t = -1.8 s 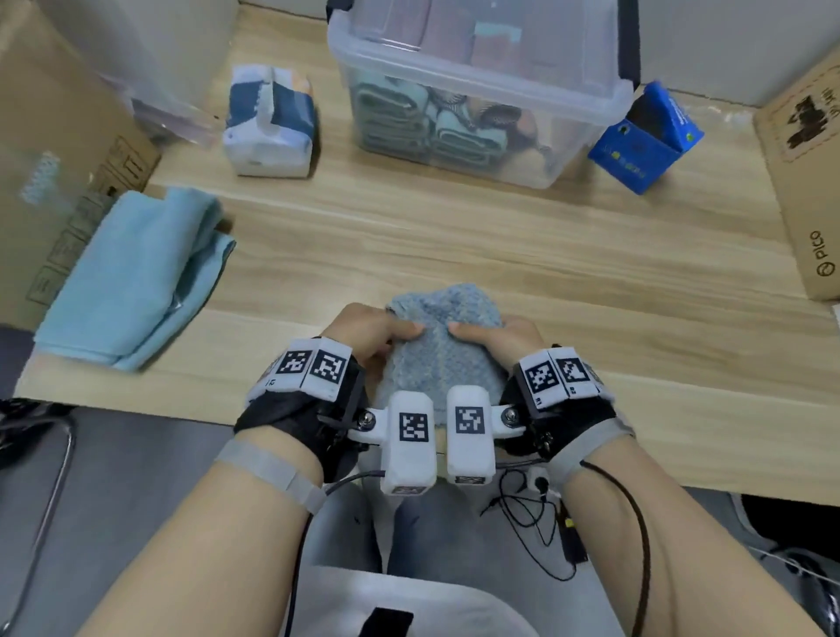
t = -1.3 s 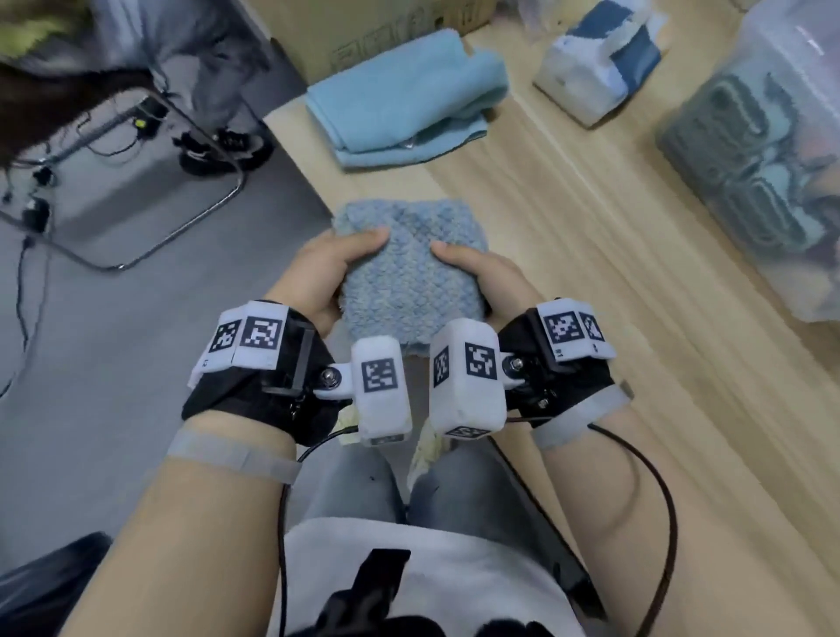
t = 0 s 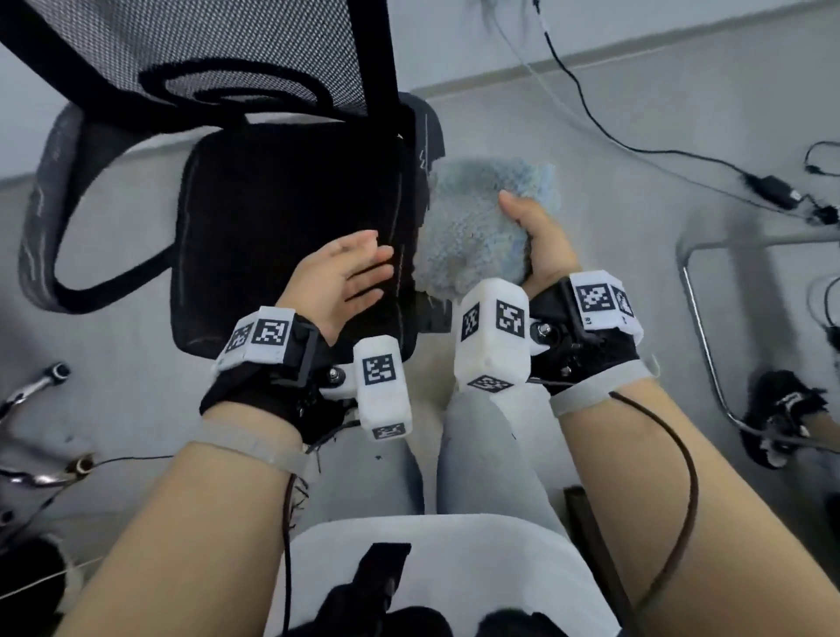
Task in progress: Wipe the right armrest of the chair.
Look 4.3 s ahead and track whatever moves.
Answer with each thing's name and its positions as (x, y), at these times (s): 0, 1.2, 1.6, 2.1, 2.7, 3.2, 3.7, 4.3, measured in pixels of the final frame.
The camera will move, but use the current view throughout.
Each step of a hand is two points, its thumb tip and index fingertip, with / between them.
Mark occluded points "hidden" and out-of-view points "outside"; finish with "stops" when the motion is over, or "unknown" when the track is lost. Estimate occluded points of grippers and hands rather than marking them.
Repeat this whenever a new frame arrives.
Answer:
blue-gray textured cloth: (480, 226) (426, 210) (428, 159) (438, 154) (443, 127) (444, 121) (431, 166) (428, 170)
left hand: (371, 243)/(380, 232) (414, 278)/(431, 285) (416, 271)/(433, 266) (420, 262)/(430, 234) (418, 261)/(424, 241) (417, 260)/(428, 244) (417, 244)/(420, 235) (431, 293)/(435, 286)
right hand: (491, 201)/(470, 205) (415, 236)/(420, 231) (412, 180)/(416, 178) (423, 171)/(425, 164) (424, 146)/(425, 138) (428, 138)/(430, 136) (425, 188)/(434, 192) (422, 193)/(424, 188)

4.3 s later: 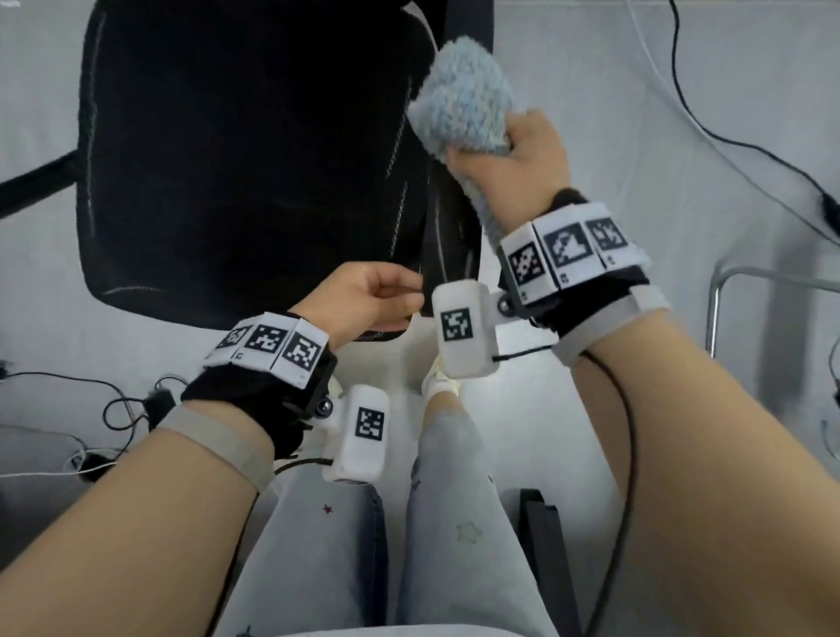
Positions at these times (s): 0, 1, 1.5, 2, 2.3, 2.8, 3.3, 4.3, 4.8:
blue-gray textured cloth: (462, 105) (470, 183) (467, 251) (482, 317) (472, 301) (474, 293) (475, 271) (485, 268) (492, 240)
left hand: (426, 297)/(434, 292) (435, 252)/(446, 254) (436, 250)/(447, 251) (439, 245)/(444, 253) (460, 231)/(462, 232) (457, 236)/(451, 243) (450, 243)/(430, 278) (452, 202)/(436, 213) (437, 233)/(419, 240)
right hand: (444, 141)/(449, 133) (446, 221)/(462, 211) (451, 293)/(454, 267) (469, 344)/(472, 343) (517, 260)/(447, 261) (492, 254)/(461, 272) (444, 263)/(442, 280) (471, 221)/(445, 246) (474, 191)/(453, 211)

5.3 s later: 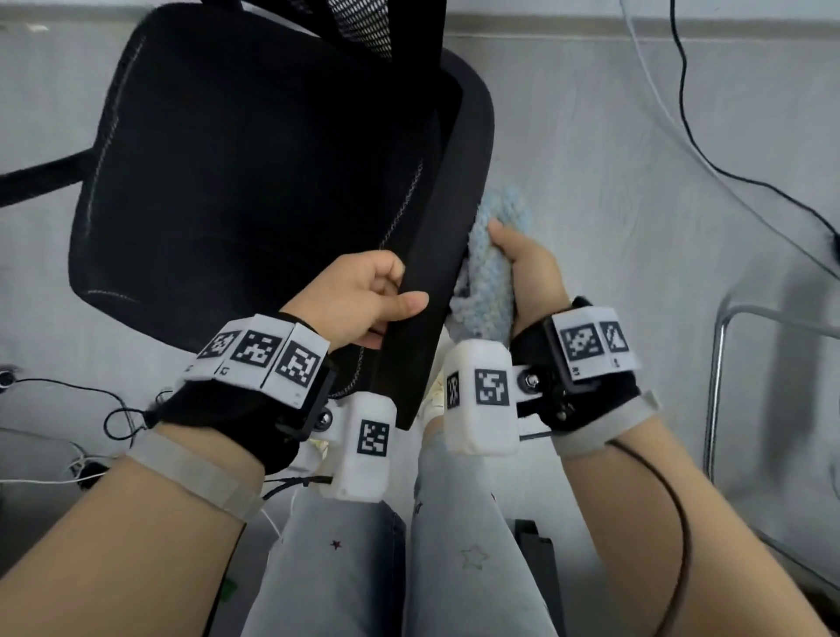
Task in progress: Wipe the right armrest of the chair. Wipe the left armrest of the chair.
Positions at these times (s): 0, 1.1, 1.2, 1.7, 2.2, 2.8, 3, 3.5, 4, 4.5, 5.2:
blue-gray textured cloth: (488, 269) (472, 317) (469, 331) (437, 118) (390, 290) (383, 292) (373, 283) (433, 307) (438, 295) (328, 322) outside
left hand: (429, 293)/(409, 295) (436, 261)/(408, 290) (436, 260)/(410, 286) (378, 350)/(369, 377) (384, 359)/(420, 373) (378, 395)/(410, 370) (354, 354)/(309, 236) (426, 325)/(412, 238) (415, 277)/(422, 224) (297, 289)/(324, 287) outside
right hand: (478, 226)/(444, 237) (483, 255)/(412, 279) (473, 275)/(412, 293) (407, 159)/(448, 112) (354, 336)/(410, 336) (345, 345)/(393, 330) (335, 357)/(348, 295) (475, 204)/(487, 154) (475, 209)/(483, 150) (397, 222)/(413, 171) outside

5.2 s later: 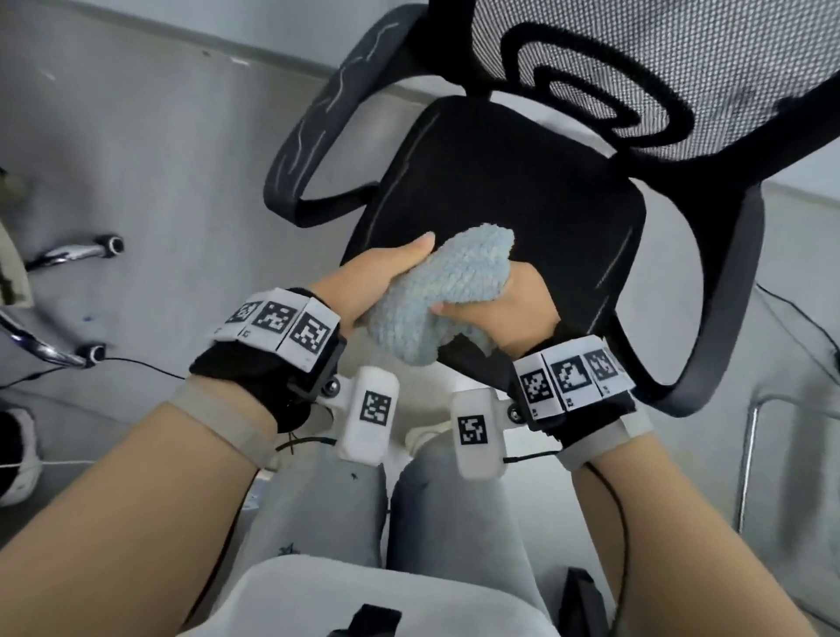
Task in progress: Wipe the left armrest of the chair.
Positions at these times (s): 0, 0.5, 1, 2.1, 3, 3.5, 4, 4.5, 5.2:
blue-gray textured cloth: (440, 292) (400, 162) (350, 61) (379, 54) (335, 84) (336, 81) (331, 112) (323, 125) (298, 147)
left hand: (440, 237)/(458, 277) (319, 110)/(312, 83) (327, 99)/(349, 107) (323, 106)/(347, 87) (308, 141)/(334, 148) (295, 133)/(324, 131) (276, 164)/(300, 175) (256, 122)/(320, 164) (234, 124)/(309, 168)
right hand: (424, 302)/(446, 277) (378, 152)/(415, 136) (316, 80)/(357, 73) (348, 46)/(384, 85) (309, 113)/(320, 106) (309, 101)/(326, 97) (298, 137)/(338, 129) (289, 151)/(322, 143) (278, 186)/(284, 170)

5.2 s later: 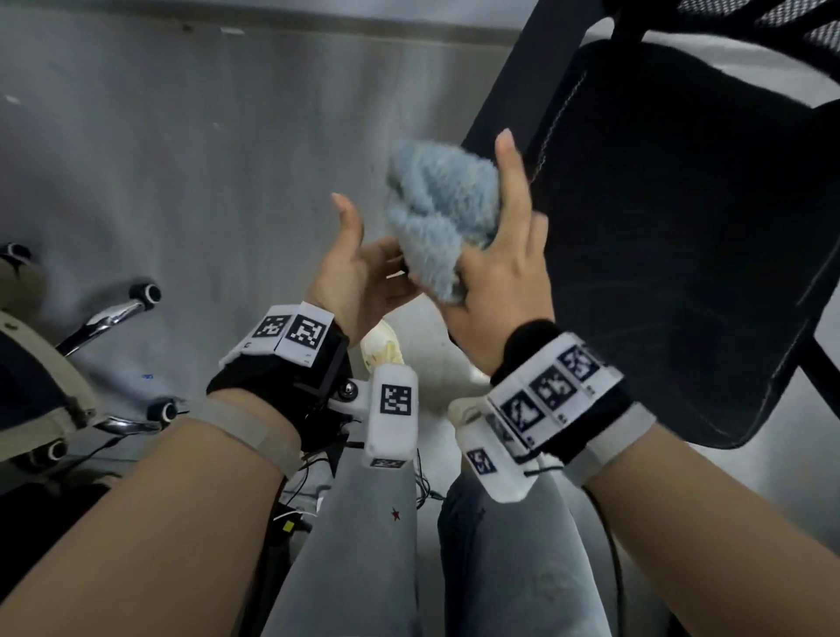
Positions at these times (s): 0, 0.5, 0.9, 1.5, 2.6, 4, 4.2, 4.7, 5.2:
blue-gray textured cloth: (441, 213) (542, 261) (486, 220) (498, 209) (539, 214) (541, 246) (562, 268) (424, 134) (409, 151)
left hand: (337, 194)/(442, 228) (446, 216)/(441, 212) (460, 202)/(468, 185) (465, 202)/(469, 176) (491, 196)/(484, 157) (481, 247)/(482, 186) (485, 244)/(488, 176) (420, 84)/(456, 95) (423, 133)/(400, 86)
right hand: (419, 276)/(424, 250) (528, 305)/(528, 284) (454, 230)/(445, 229) (465, 215)/(465, 222) (542, 176)/(492, 179) (514, 189)/(494, 202) (543, 223)/(533, 225) (457, 103)/(418, 126) (471, 172)/(548, 98)

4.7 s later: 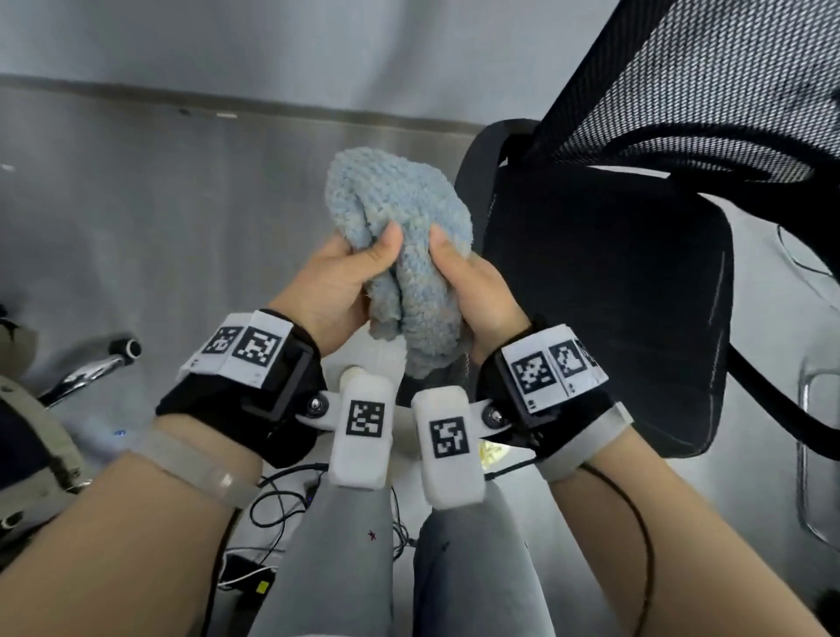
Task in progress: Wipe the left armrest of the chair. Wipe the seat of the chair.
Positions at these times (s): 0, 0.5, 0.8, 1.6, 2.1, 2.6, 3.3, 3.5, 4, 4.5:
blue-gray textured cloth: (404, 250) (390, 243) (449, 149) (421, 255) (415, 258) (380, 334) (508, 424) (556, 415) (613, 336) (622, 310)
left hand: (402, 224)/(426, 226) (401, 232)/(382, 195) (451, 174)/(451, 141) (424, 283)/(438, 242) (414, 281)/(422, 241) (377, 356)/(383, 338) (502, 416)/(496, 397) (546, 410)/(541, 382) (482, 370)/(445, 328) (458, 371)/(456, 332)
right hand: (427, 230)/(399, 240) (439, 263)/(494, 209) (440, 268)/(493, 213) (446, 240)/(499, 196) (444, 218)/(507, 179) (448, 215)/(510, 177) (516, 429)/(499, 425) (567, 413)/(559, 407) (590, 361)/(617, 318) (622, 346)/(621, 296)

